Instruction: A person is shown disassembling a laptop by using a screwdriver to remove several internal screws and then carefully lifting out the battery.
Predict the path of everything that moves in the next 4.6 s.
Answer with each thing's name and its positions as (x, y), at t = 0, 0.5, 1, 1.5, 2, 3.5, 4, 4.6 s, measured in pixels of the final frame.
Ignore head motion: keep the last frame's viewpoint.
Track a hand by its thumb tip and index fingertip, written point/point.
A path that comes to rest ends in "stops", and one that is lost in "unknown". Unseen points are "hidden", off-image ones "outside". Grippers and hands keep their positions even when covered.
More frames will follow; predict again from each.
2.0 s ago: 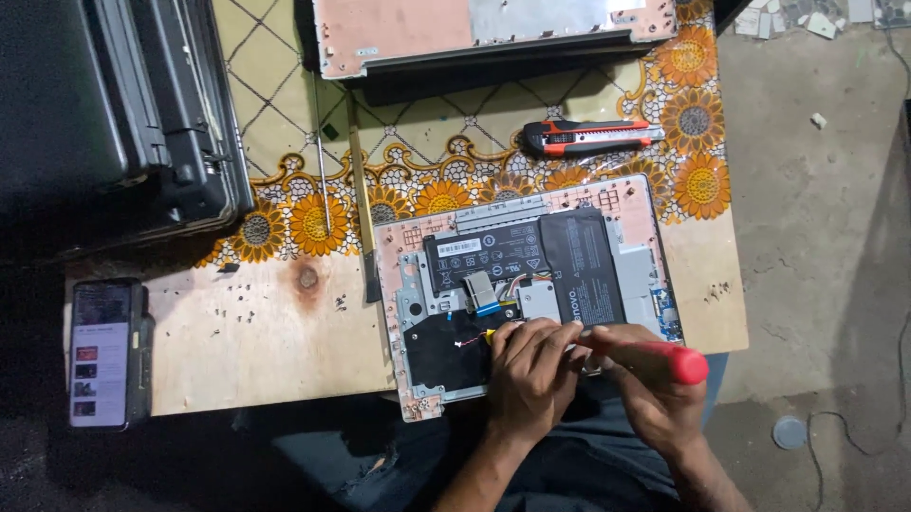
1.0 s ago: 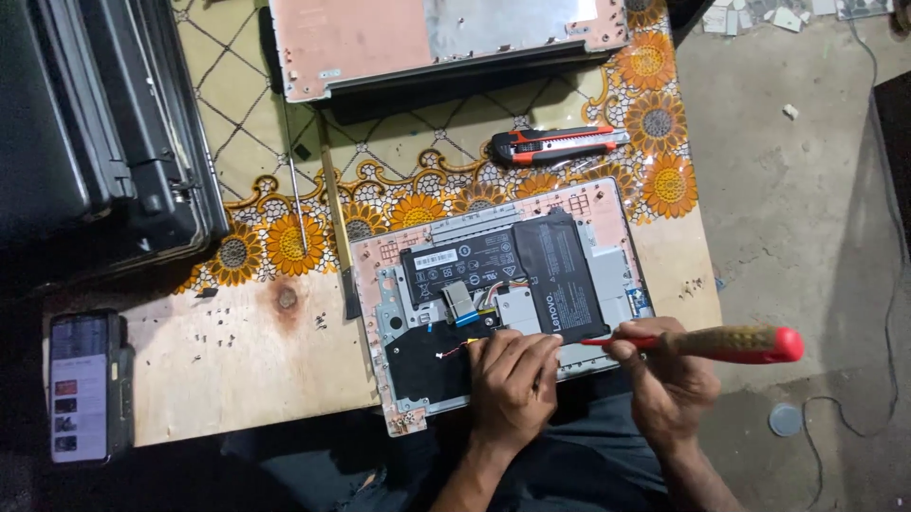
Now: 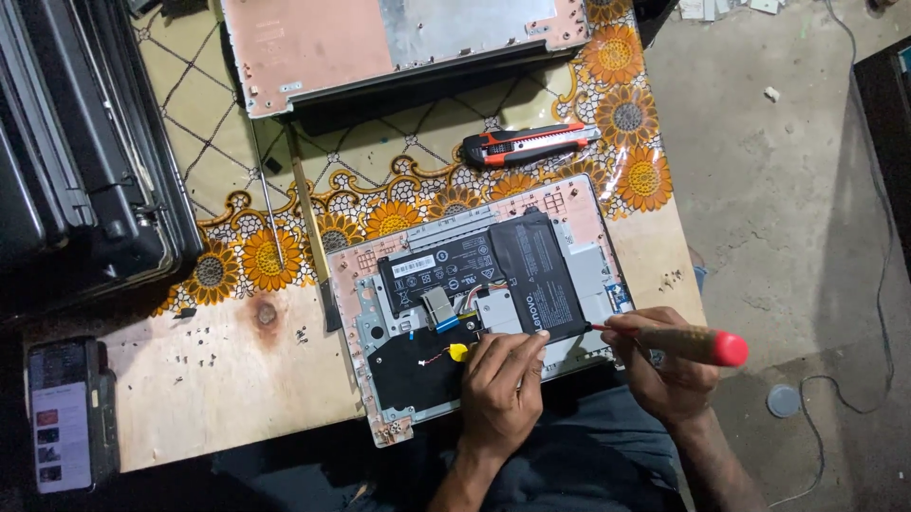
red-handled screwdriver: (676, 341) (667, 344) (668, 351) (677, 340) (684, 334) (677, 346) (676, 322) (685, 347)
left hand: (540, 348)/(545, 329) (592, 333)/(595, 330) (593, 328)/(597, 324) (597, 324)/(598, 320) (597, 328)/(598, 320) (571, 328)/(573, 320) stops
right hand: (610, 337)/(614, 320) (615, 342)/(603, 324) (692, 380)/(717, 360) (718, 366)/(718, 354) (605, 330)/(619, 306) (618, 344)/(619, 313) (622, 340)/(619, 314) (621, 344)/(611, 318)

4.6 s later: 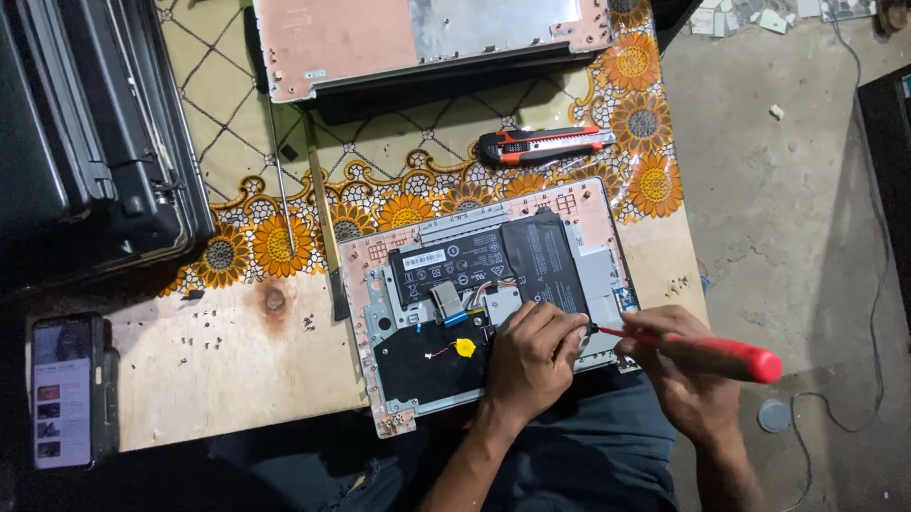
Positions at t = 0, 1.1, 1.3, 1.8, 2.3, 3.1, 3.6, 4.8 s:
red-handled screwdriver: (697, 351) (744, 327) (747, 297) (650, 185) (631, 184) (584, 176) (594, 157) (600, 170)
left hand: (579, 328)/(585, 321) (582, 332)/(588, 322) (590, 331)/(587, 324) (605, 343)/(584, 339) (599, 345)/(582, 344) (581, 175)/(581, 172) (626, 154)/(596, 156) (588, 198)/(574, 194)
right hand: (634, 345)/(624, 319) (659, 334)/(659, 321) (650, 292)/(654, 281) (579, 200)/(587, 192) (572, 199)/(577, 193) (567, 200)/(561, 206) (575, 194)/(568, 206) (694, 162)/(598, 167)

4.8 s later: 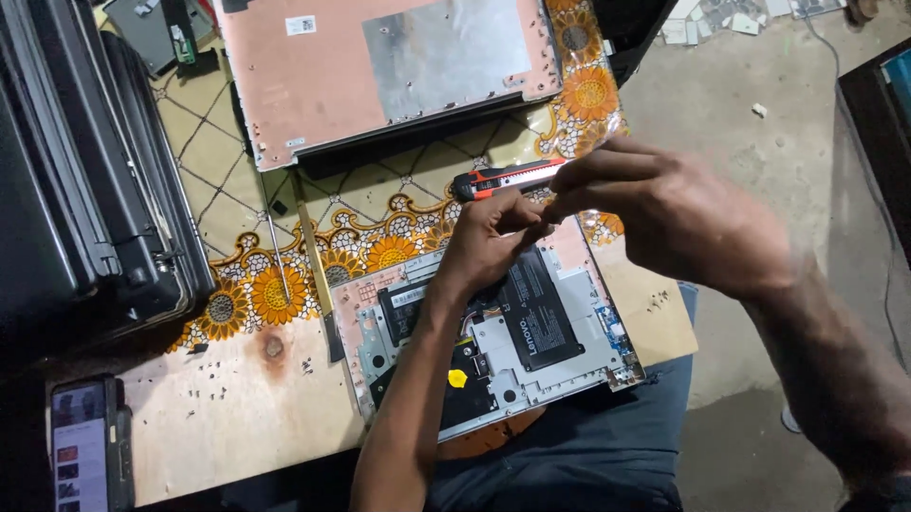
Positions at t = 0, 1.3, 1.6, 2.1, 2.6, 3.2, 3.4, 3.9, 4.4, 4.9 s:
red-handled screwdriver: (557, 208) (537, 225) (516, 228) (546, 205) (542, 195) (548, 191) (551, 190) (562, 206) (608, 180) (619, 191)
left hand: (552, 231)/(541, 228) (504, 249)/(502, 239) (510, 248)/(499, 246) (529, 234)/(520, 236) (534, 234)/(525, 233) (532, 232)/(529, 231) (535, 234)/(528, 233) (509, 218)/(511, 212) (523, 227)/(522, 215) (520, 228)/(514, 210)
right hand: (635, 197)/(548, 209) (577, 233)/(584, 236) (560, 209)/(544, 230) (512, 210)/(523, 139) (521, 223)/(532, 223) (519, 230)/(527, 214) (538, 222)/(530, 205) (534, 232)/(527, 218) (563, 213)/(554, 204) (552, 214)/(556, 198)

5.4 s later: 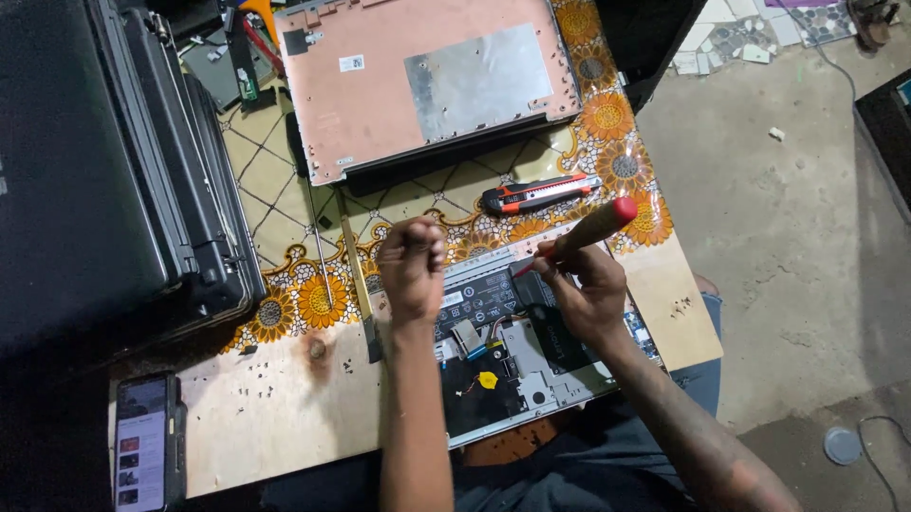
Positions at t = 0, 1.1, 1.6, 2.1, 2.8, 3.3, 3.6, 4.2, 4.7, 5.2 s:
red-handled screwdriver: (584, 233) (429, 267) (420, 268) (419, 259) (395, 275) (376, 280) (375, 293) (388, 294) (386, 268) (382, 281)
left hand: (426, 229)/(427, 222) (368, 327)/(371, 325) (368, 327)/(368, 317) (384, 327)/(378, 318) (404, 311)/(406, 297) (404, 308)/(416, 309) (400, 310)/(411, 323) (394, 311)/(407, 314) (400, 299)/(404, 301) (371, 302)/(369, 289)
right hand: (539, 259)/(539, 249) (421, 289)/(418, 294) (418, 291)/(412, 291) (415, 287)/(410, 285) (405, 294)/(403, 296) (357, 312)/(341, 245) (342, 285)/(346, 282) (374, 299)/(369, 326) (394, 294)/(403, 284) (389, 300)/(392, 296)

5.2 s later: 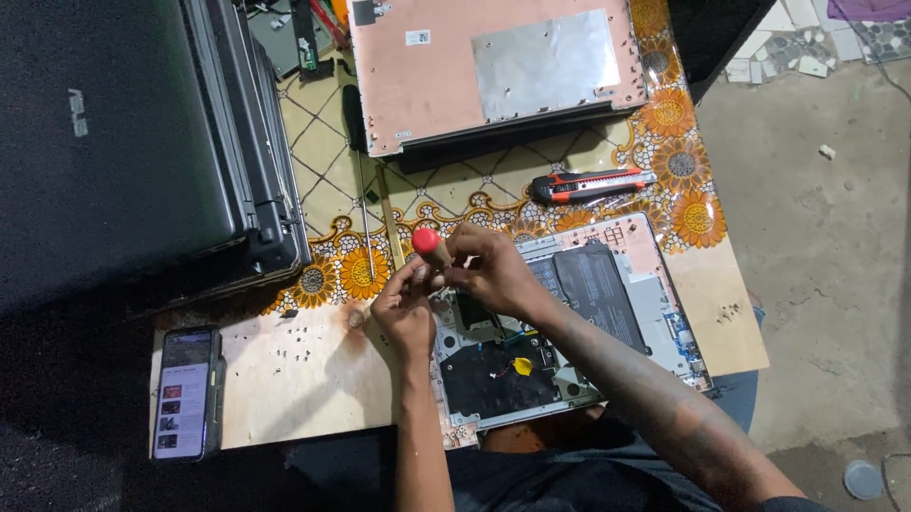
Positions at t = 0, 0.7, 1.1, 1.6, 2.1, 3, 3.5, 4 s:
red-handled screwdriver: (433, 253) (450, 240) (458, 238) (482, 221) (502, 232) (468, 291) (456, 273) (454, 297)
left hand: (414, 275)/(414, 262) (424, 276)/(419, 264) (423, 276)/(422, 264) (447, 273)/(449, 261) (427, 274)/(431, 268) (426, 273)/(431, 265) (406, 260)/(408, 252) (499, 288)/(502, 279)
right hand: (437, 272)/(441, 269) (443, 274)/(443, 268) (456, 264)/(450, 265) (466, 245)/(456, 253) (470, 268)/(468, 271) (466, 319)/(460, 313) (458, 316)/(460, 317) (463, 335)/(463, 325)

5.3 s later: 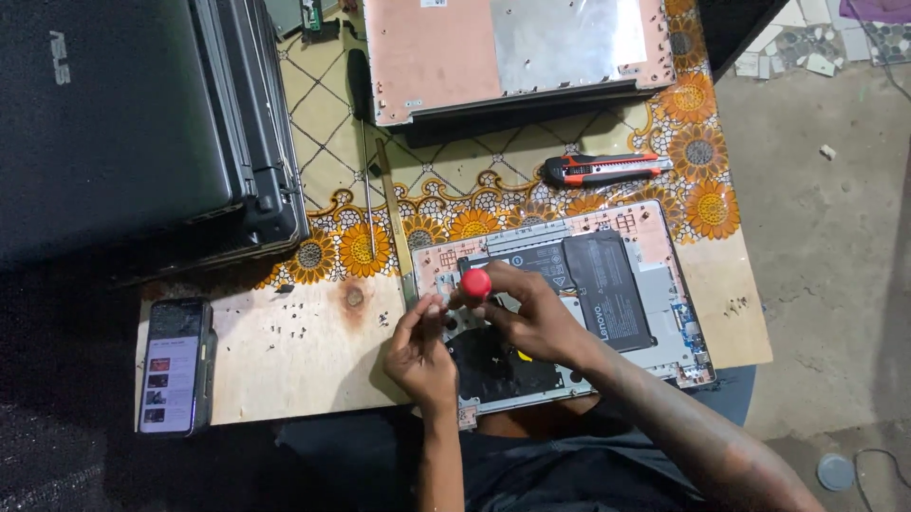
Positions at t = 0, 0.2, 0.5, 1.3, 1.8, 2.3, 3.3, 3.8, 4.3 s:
red-handled screwdriver: (474, 292) (469, 310) (482, 296) (482, 292) (479, 290) (473, 291) (462, 282) (498, 270) (483, 287)
left hand: (434, 308)/(427, 297) (431, 309)/(424, 300) (431, 311)/(422, 304) (431, 314)/(431, 304) (425, 313)/(425, 306) (430, 308)/(430, 306) (432, 311)/(429, 298) (448, 309)/(446, 292) (459, 307)/(462, 292)
right hand: (470, 307)/(466, 309) (462, 320)/(466, 318) (464, 314)/(469, 320) (472, 307)/(466, 313) (468, 318)/(464, 312) (469, 315)/(464, 315) (486, 304)/(485, 313) (477, 300)/(473, 300) (477, 300)/(473, 300)

